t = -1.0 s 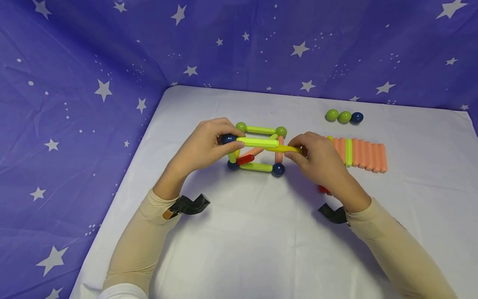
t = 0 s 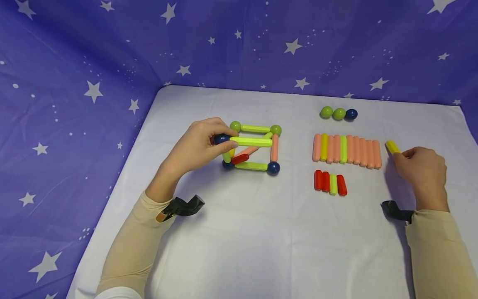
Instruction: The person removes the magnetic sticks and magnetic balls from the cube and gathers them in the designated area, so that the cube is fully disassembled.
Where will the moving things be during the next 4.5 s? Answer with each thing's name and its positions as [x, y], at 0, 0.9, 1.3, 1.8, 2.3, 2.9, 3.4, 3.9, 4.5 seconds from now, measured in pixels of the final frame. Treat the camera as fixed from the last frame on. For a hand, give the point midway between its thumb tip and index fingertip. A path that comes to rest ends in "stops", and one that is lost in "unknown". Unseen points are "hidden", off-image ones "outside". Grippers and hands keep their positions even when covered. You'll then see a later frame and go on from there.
long yellow magnetic stick: [394, 150] [382, 149] stops
long lime-green magnetic stick: [251, 141] [251, 141] [251, 141] [251, 146] [247, 151] [267, 166] [349, 144] [394, 152] hidden
left hand: [236, 142] [237, 142] [237, 142] [234, 143] [226, 140] stops
right hand: [401, 155] [389, 153] [329, 141] [256, 149] [251, 156] [271, 171] [354, 149] [400, 155] [372, 142]

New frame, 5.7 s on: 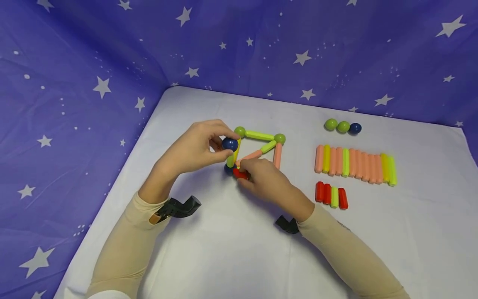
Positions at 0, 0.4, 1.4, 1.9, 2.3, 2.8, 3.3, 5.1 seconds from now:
short red magnetic stick: [240, 174] [246, 190] [355, 189] [348, 196] stops
dark blue magnetic ball: [230, 145] [231, 145] [231, 143] [231, 143] [231, 144] [231, 144] [233, 146] [367, 124]
left hand: [233, 146] [234, 147] [234, 146] [235, 146] [232, 156] [229, 168] stops
right hand: [239, 180] [246, 193] [351, 189] [346, 193] [354, 180] [308, 170] [233, 150] [369, 121]

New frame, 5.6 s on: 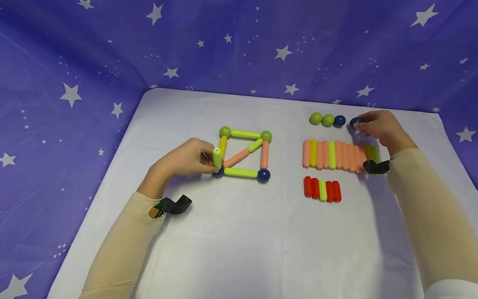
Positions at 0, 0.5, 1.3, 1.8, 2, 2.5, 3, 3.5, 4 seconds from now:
long lime-green magnetic stick: [217, 158] [217, 158] [217, 158] [233, 165] [235, 171] [272, 192] [362, 146] [383, 160] [383, 158]
left hand: [216, 170] [216, 171] [219, 171] [227, 175] [228, 176] [227, 176] [226, 178] [226, 177] [234, 176]
right hand: [356, 120] [351, 120] [352, 110] [238, 163] [235, 173] [280, 193] [367, 154] [389, 163] [311, 166]

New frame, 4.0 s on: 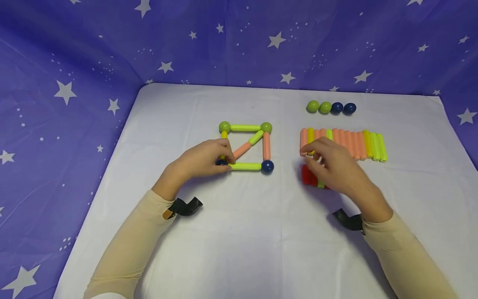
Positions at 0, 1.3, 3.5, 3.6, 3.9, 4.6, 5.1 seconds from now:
dark blue magnetic ball: [267, 166] [271, 181] [361, 108] stops
long pink magnetic stick: [267, 146] [267, 146] [267, 146] [267, 146] [267, 146] [268, 147] [267, 160]
right hand: [306, 155] [263, 184] [365, 106] [365, 104] [349, 99] [266, 143] [263, 155]

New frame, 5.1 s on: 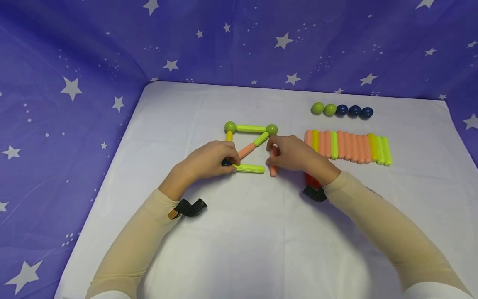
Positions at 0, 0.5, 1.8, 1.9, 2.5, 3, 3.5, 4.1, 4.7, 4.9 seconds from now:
long pink magnetic stick: [273, 161] [295, 158] [392, 149] stops
long lime-green magnetic stick: [249, 169] [249, 169] [249, 169] [249, 169] [249, 169] [243, 170] [253, 173] [333, 136] [414, 144] [403, 146]
right hand: [268, 156] [288, 148] [397, 145] [399, 145] [292, 149] [244, 177] [253, 178] [332, 140] [415, 146] [408, 148]

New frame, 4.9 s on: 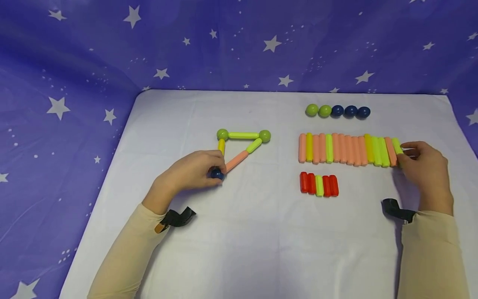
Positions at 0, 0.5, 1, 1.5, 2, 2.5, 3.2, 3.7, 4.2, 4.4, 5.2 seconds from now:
long lime-green magnetic stick: [398, 149] [391, 156] stops
long pink magnetic stick: [236, 161] [236, 161] [236, 161] [228, 167] [234, 180] [242, 166] [341, 148] [405, 144] [403, 148] [403, 149] [400, 157]
right hand: [407, 148] [401, 143] [290, 154] [227, 174] [229, 181] [239, 162] [338, 132] [407, 132] [412, 139] [402, 134] [265, 141]

